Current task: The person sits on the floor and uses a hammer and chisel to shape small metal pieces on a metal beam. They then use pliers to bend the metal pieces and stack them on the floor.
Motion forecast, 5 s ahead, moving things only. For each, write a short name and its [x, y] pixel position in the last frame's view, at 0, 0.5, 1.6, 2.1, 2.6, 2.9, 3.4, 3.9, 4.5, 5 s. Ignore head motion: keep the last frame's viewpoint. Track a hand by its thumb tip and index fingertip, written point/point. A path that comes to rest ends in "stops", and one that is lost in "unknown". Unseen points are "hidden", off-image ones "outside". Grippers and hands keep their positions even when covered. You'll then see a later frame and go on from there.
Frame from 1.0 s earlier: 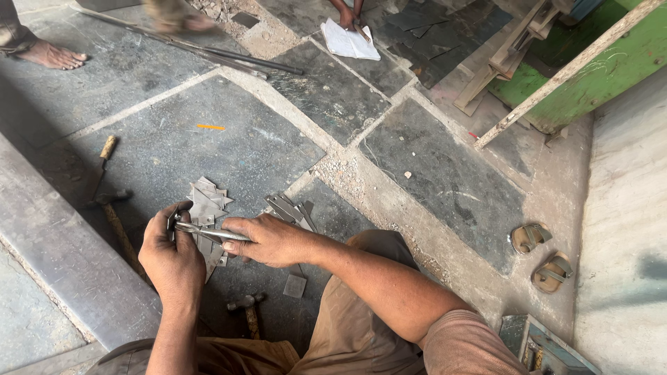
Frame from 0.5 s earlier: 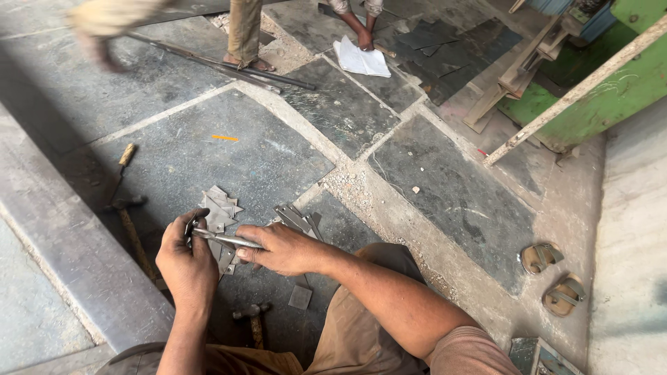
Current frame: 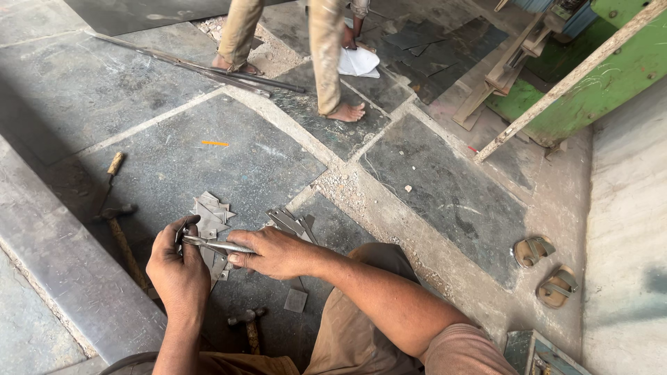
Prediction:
steel pliers: [222, 246] [222, 246] [234, 242] [230, 281] [286, 200] [288, 174] [225, 209] [226, 196] [237, 191] [245, 210]
small bent metal piece: [181, 235] [182, 238] [189, 233] [195, 256] [205, 253] hidden hidden hidden [184, 210] [202, 195]
left hand: [191, 229]/[193, 219] [191, 231]/[192, 220] [194, 228]/[193, 219] [215, 235]/[212, 228] [207, 251]/[207, 248] [230, 247]/[221, 237] [284, 253]/[279, 252] [277, 247]/[269, 244] [194, 205]/[195, 199] [208, 191]/[206, 180]
right hand: [230, 261]/[230, 252] [231, 261]/[232, 253] [232, 256]/[247, 250] [226, 314]/[247, 307] [272, 219]/[284, 206] [276, 189]/[295, 192] [224, 214]/[230, 219] [228, 202]/[238, 205] [236, 202]/[242, 208] [245, 222]/[248, 225]

